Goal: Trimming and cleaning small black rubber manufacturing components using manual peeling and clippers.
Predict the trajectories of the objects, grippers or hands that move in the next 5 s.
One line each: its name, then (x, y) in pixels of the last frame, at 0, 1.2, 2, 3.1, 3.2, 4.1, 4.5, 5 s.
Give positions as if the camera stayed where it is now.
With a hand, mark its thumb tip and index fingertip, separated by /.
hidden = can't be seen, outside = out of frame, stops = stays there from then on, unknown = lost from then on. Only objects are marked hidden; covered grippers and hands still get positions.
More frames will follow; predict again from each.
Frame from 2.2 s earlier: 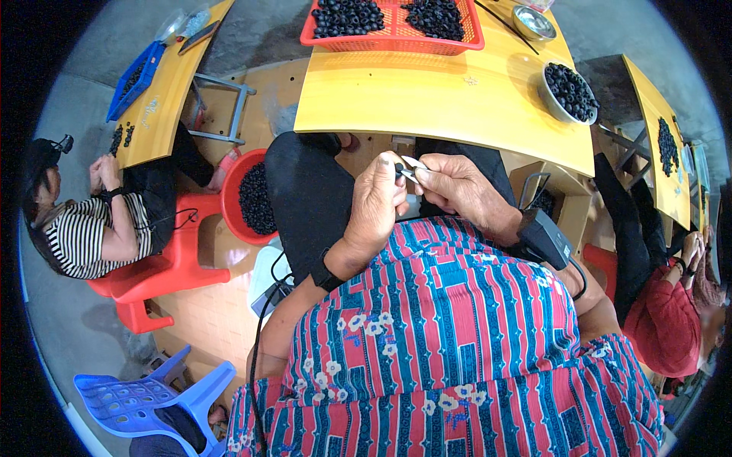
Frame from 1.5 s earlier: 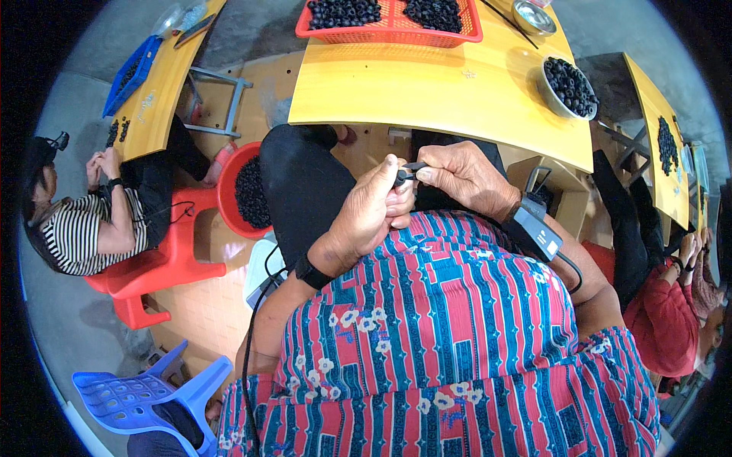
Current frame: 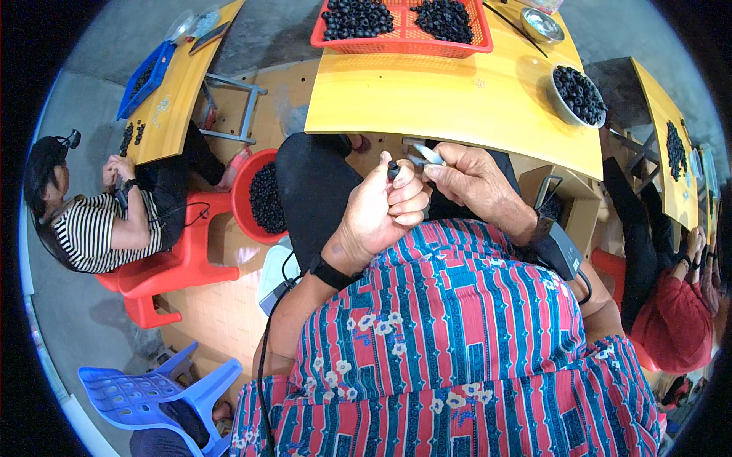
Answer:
yellow-handled clippers: (426, 157) (451, 165) (458, 163) (586, 101) (583, 101) (394, 107) (224, 115) (185, 133)
small black rubber component: (393, 170) (425, 165) (432, 160) (570, 93) (568, 93) hidden hidden hidden
left hand: (385, 150)/(393, 186) (410, 164)/(426, 178) (425, 169)/(433, 168) (426, 187)/(436, 183) (426, 187)/(437, 183) (408, 128)/(414, 123) (214, 120)/(216, 109) (187, 141)/(179, 137)
right hand: (428, 177)/(429, 182) (426, 179)/(423, 155) (437, 171)/(430, 154) (563, 98)/(573, 93) (566, 100)/(576, 95) (393, 114)/(379, 108) (452, 112)/(443, 109) (444, 118)/(442, 118)

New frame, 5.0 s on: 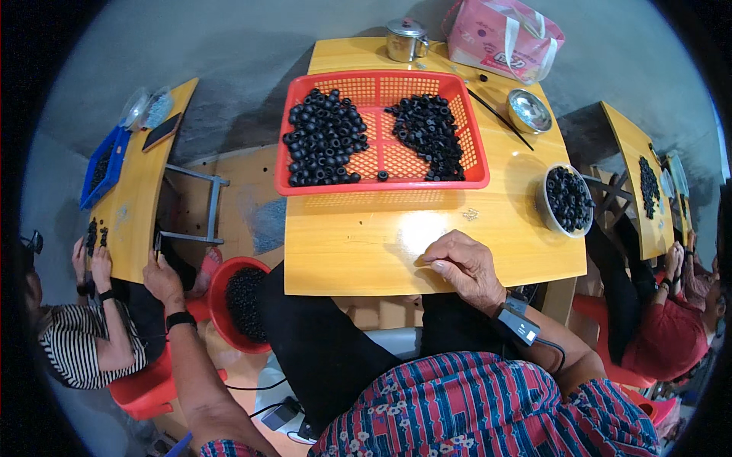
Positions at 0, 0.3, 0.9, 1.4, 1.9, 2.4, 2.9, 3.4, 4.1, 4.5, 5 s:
yellow-handled clippers: (157, 246) (151, 248) (141, 250) (141, 246) (143, 255) stops
round black rubber shell: (382, 176) (382, 176) (382, 176) (382, 176) (382, 176) (384, 174) (398, 146) (434, 296) (432, 320) (426, 328) (420, 320)
left hand: (160, 256)/(151, 249) (154, 248)/(144, 242) (141, 257)/(134, 250) (142, 259)/(136, 248) (180, 231)/(151, 221) (340, 259)/(327, 231) (354, 265)/(357, 242) (418, 313)/(411, 282) (426, 329)/(428, 307) (422, 330)/(422, 318) (418, 326)/(420, 315)
right hand: (436, 263)/(432, 260) (434, 266)/(433, 261) (433, 269)/(435, 265) (432, 273)/(432, 265) (431, 261)/(430, 257) (396, 174)/(379, 170) (404, 153)/(394, 145) (442, 296)/(429, 283) (443, 315)/(429, 309) (436, 334)/(424, 327) (468, 250)/(466, 239)

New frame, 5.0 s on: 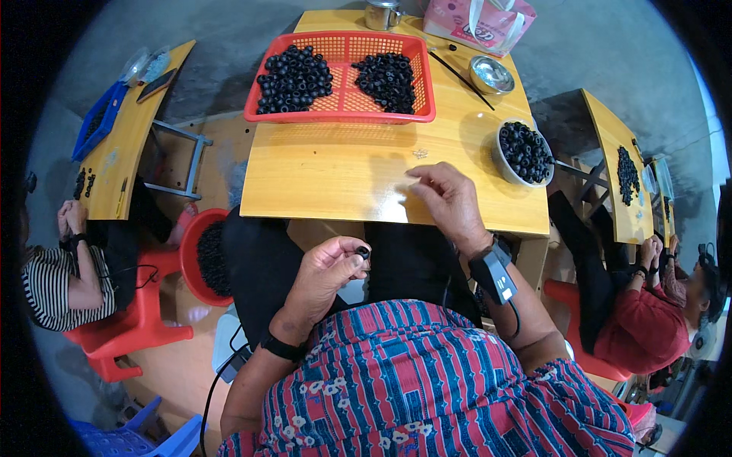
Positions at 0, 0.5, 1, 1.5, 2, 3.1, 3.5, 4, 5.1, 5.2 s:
round black rubber shell: (363, 252) (366, 255) (366, 254) (365, 253) (365, 230) stops
left hand: (359, 257)/(363, 249) (363, 257)/(369, 250) (363, 258)/(368, 250) (361, 256)/(367, 249) (359, 236)/(366, 228) (370, 237)/(368, 227) (369, 242)/(368, 230) (361, 236)/(364, 224) (366, 240)/(368, 228) (366, 241)/(368, 228)
right hand: (417, 189)/(415, 178) (429, 173)/(428, 159) (431, 170)/(431, 160) (428, 166)/(428, 164) (422, 175)/(423, 170) (381, 227)/(376, 221) (374, 230)/(373, 225) (372, 231)/(364, 218) (378, 202)/(375, 200) (388, 162)/(385, 160)

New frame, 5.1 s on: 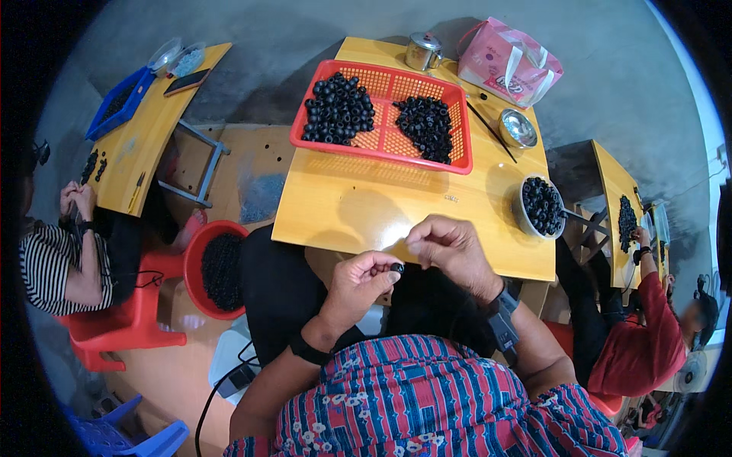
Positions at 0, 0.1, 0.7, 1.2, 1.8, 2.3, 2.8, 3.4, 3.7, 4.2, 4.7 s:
round black rubber shell: (397, 268) (399, 271) (412, 283) (413, 283) (413, 284) (412, 283) (412, 282) (379, 275) (388, 305) (403, 316) (400, 317)
small black rubber insert: hidden hidden hidden hidden hidden hidden hidden (413, 253) (410, 297) (424, 307) (415, 308)
left hand: (397, 278)/(400, 267) (397, 279)/(400, 267) (405, 291)/(412, 276) (406, 293)/(413, 280) (405, 295)/(412, 280) (406, 293)/(412, 278) (406, 292)/(412, 277) (375, 284)/(380, 268) (388, 316)/(389, 298) (402, 326)/(403, 310) (400, 329)/(400, 311)
right hand: (415, 244)/(413, 242) (429, 208)/(426, 205) (413, 130)/(399, 111) (422, 146)/(406, 132) (400, 161)/(392, 155) (391, 160)/(381, 155) (394, 157)/(389, 154) (417, 260)/(410, 245) (416, 305)/(407, 291) (429, 312)/(419, 298) (421, 312)/(411, 299)

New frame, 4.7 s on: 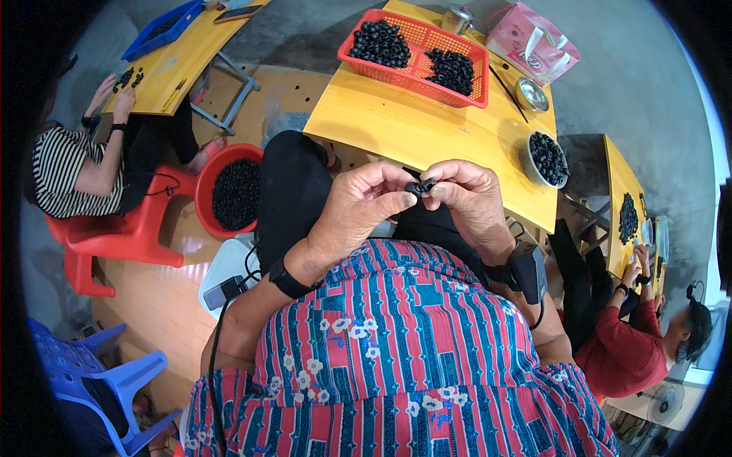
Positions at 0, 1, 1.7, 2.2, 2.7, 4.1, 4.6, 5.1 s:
round black rubber shell: (413, 190) (409, 186) (408, 188) (405, 186) (403, 188) (398, 193) stops
small black rubber insert: (428, 185) (421, 184) (418, 186) (414, 185) (411, 186) (406, 193) stops
left hand: (412, 199)/(414, 186) (408, 195)/(408, 185) (405, 195)/(407, 188) (404, 194)/(406, 186) (402, 193)/(405, 184) (397, 201)/(397, 189) (397, 199)/(399, 183) (396, 206)/(398, 185)
right hand: (432, 189)/(425, 176) (424, 190)/(422, 179) (422, 193)/(418, 177) (421, 189)/(414, 176) (423, 187)/(411, 177) (415, 185)/(397, 202) (412, 188)/(394, 194) (408, 193)/(391, 198)

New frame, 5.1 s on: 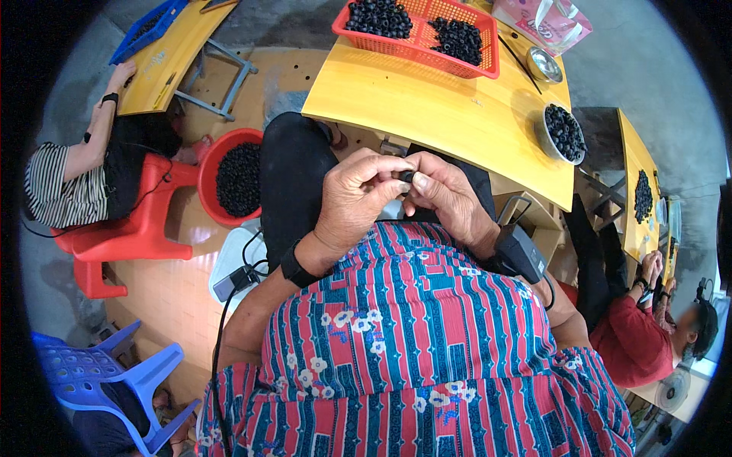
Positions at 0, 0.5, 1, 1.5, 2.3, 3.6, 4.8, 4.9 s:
left hand: (405, 189)/(406, 166) (417, 194)/(412, 151) (408, 180)/(412, 150) (402, 179)/(407, 163) (418, 186)/(417, 155) (421, 190)/(415, 152) (400, 179)/(404, 171) (400, 177)/(403, 169)
right hand: (418, 175)/(399, 180) (414, 185)/(407, 170) (424, 167)/(403, 169) (425, 168)/(402, 172) (414, 180)/(402, 181) (409, 187)/(405, 166) (416, 165)/(404, 161) (414, 167)/(403, 160)

